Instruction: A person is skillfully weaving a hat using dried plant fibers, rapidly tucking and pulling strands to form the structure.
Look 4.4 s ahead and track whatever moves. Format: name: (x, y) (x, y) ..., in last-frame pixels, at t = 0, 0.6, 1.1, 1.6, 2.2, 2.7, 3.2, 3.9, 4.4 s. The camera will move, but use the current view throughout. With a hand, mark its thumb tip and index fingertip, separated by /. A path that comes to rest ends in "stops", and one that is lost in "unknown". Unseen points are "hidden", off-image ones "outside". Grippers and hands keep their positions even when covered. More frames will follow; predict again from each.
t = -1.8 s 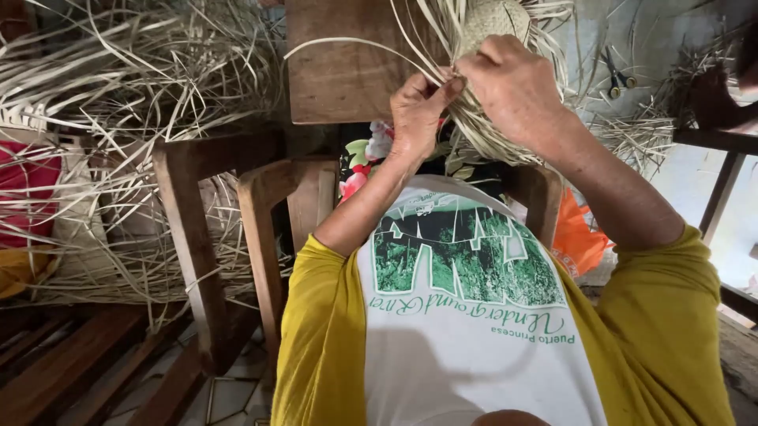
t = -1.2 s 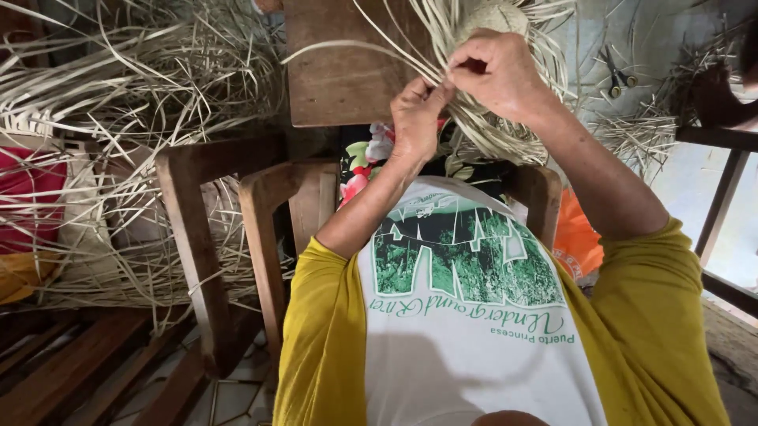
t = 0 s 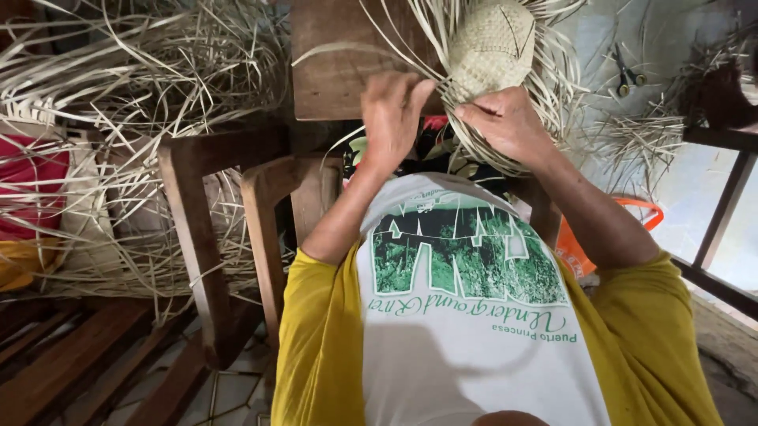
left hand: (434, 81)/(427, 82) (443, 103)/(442, 96) (447, 102)/(445, 106) (437, 99)/(438, 97) (432, 95)/(437, 95) (439, 101)/(439, 96) (448, 91)/(450, 88) (451, 92)/(451, 88) (445, 84)/(447, 84)
right hand: (456, 113)/(484, 141) (456, 112)/(472, 135) (450, 100)/(460, 103) (466, 66)/(454, 58) (429, 84)/(432, 88) (432, 76)/(436, 78) (451, 97)/(448, 91) (446, 88)/(447, 77) (453, 78)/(449, 79)

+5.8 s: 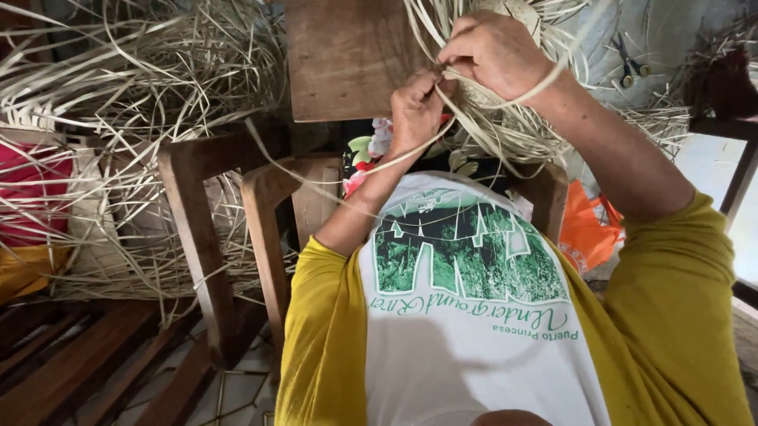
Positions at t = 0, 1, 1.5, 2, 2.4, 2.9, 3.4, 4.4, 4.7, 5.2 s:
partly woven straw hat: (497, 50) (496, 51) (496, 53) (492, 58) (491, 55) (489, 60) (489, 55) (483, 39) (487, 40) (494, 40)
left hand: (451, 79)/(453, 87) (440, 83)/(446, 79) (439, 85)/(422, 99) (448, 78)/(442, 97) (445, 83)/(446, 91) (315, 16)/(322, 16) (448, 85)/(435, 102) (450, 90)/(442, 104) (457, 92)/(439, 110) (468, 92)/(449, 106)
right hand: (447, 69)/(441, 59) (460, 78)/(463, 74) (445, 96)/(449, 93) unknown

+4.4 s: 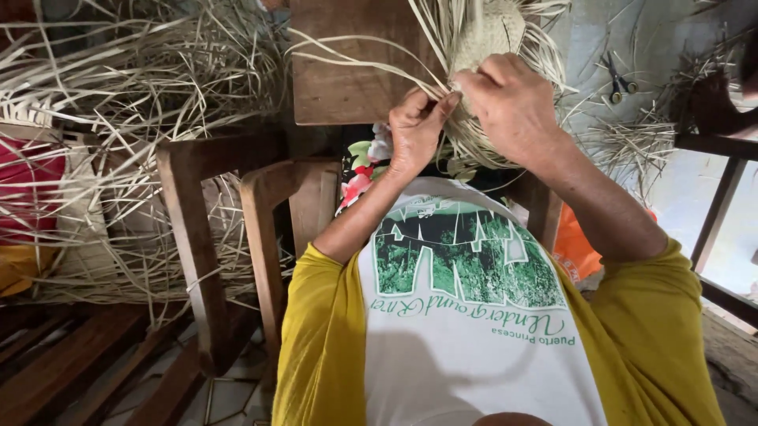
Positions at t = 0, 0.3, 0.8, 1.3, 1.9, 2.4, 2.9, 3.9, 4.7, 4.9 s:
left hand: (455, 98)/(447, 111) (462, 100)/(443, 117) (472, 100)/(454, 113) (459, 94)/(453, 100) (442, 135)/(443, 151) (436, 106)/(435, 104) (439, 110)/(436, 106) (421, 103)/(419, 101) (429, 97)/(432, 104) (434, 88)/(436, 95)
right hand: (459, 84)/(463, 78) (452, 76)/(486, 87) (468, 72)/(478, 81) (414, 174)/(408, 169) (453, 111)/(464, 139) (449, 113)/(455, 139) (448, 117)/(453, 123) (421, 99)/(426, 96) (425, 85)/(429, 88) (444, 95)/(442, 91)

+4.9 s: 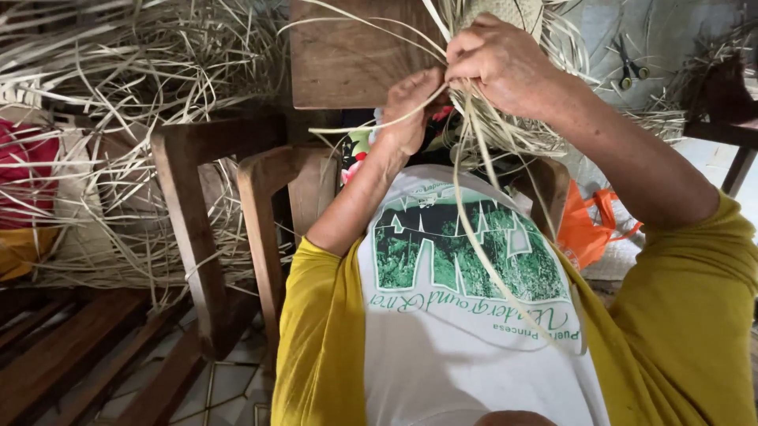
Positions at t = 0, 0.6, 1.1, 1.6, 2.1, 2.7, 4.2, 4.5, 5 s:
left hand: (439, 75)/(441, 82) (442, 81)/(445, 75) (443, 74)/(442, 63) (452, 78)/(452, 73) (442, 69)/(449, 83) (458, 75)/(458, 60) (457, 78)/(459, 75) (452, 69)/(445, 80) (451, 71)/(446, 81)
right hand: (450, 83)/(447, 78) (449, 71)/(447, 71) (448, 74)/(456, 67) (446, 57)/(455, 60) (454, 72)/(456, 65) (451, 60)/(446, 51) (451, 71)/(459, 61) (446, 130)/(442, 71) (555, 40)/(565, 24)

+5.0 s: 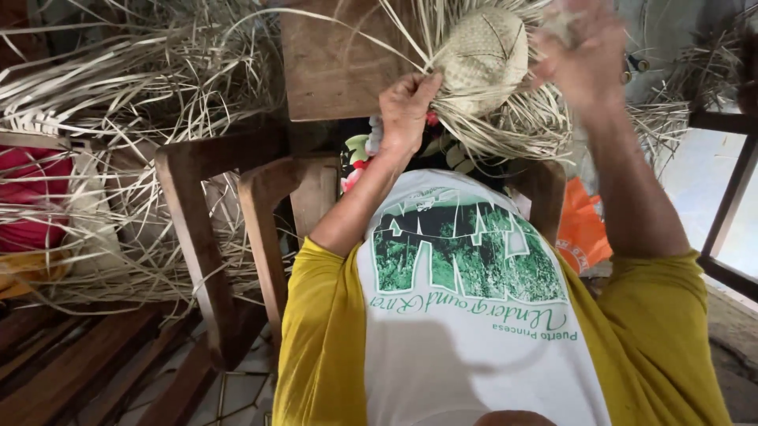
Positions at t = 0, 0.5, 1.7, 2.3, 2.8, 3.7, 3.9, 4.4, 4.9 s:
partly woven straw hat: (482, 59) (499, 53) (486, 64) (478, 70) (492, 71) (476, 39) (508, 22) (566, 45) (565, 40)
left hand: (439, 77)/(434, 87) (443, 78)/(447, 78) (441, 84)/(437, 91) (442, 113)/(432, 97) (454, 103)/(444, 87) (413, 74)/(396, 69) (454, 61)/(446, 58) (518, 49)/(508, 61) (516, 63)/(509, 71)
right hand: (538, 41)/(547, 24) (472, 123)/(495, 101) (518, 135)/(515, 127) (661, 106)/(665, 108) (503, 198)/(536, 111) (532, 95)/(519, 46) (481, 107)/(498, 104) (510, 99)/(504, 117) (506, 105)/(499, 103)

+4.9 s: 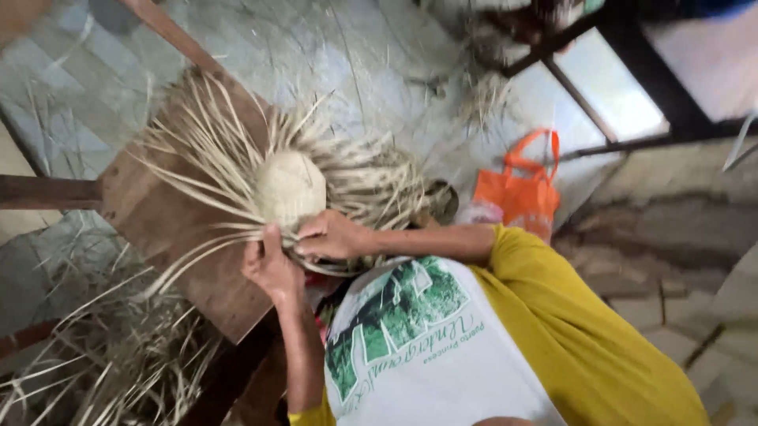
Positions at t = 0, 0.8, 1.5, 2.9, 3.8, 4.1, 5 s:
partly woven straw hat: (291, 192) (291, 141) (261, 182) (265, 211) (261, 216) (262, 218) (259, 222)
left hand: (274, 228)/(275, 234) (301, 193)/(288, 182) (268, 219)/(260, 221) (273, 246)/(263, 243) (254, 263)/(259, 265) (269, 263)/(268, 262) (271, 264)/(272, 263)
right hand: (297, 245)/(294, 246) (307, 209)/(310, 210) (264, 224)/(245, 226) (290, 238)/(326, 231) (294, 250)/(305, 258) (290, 257)/(300, 266) (267, 257)/(256, 256)

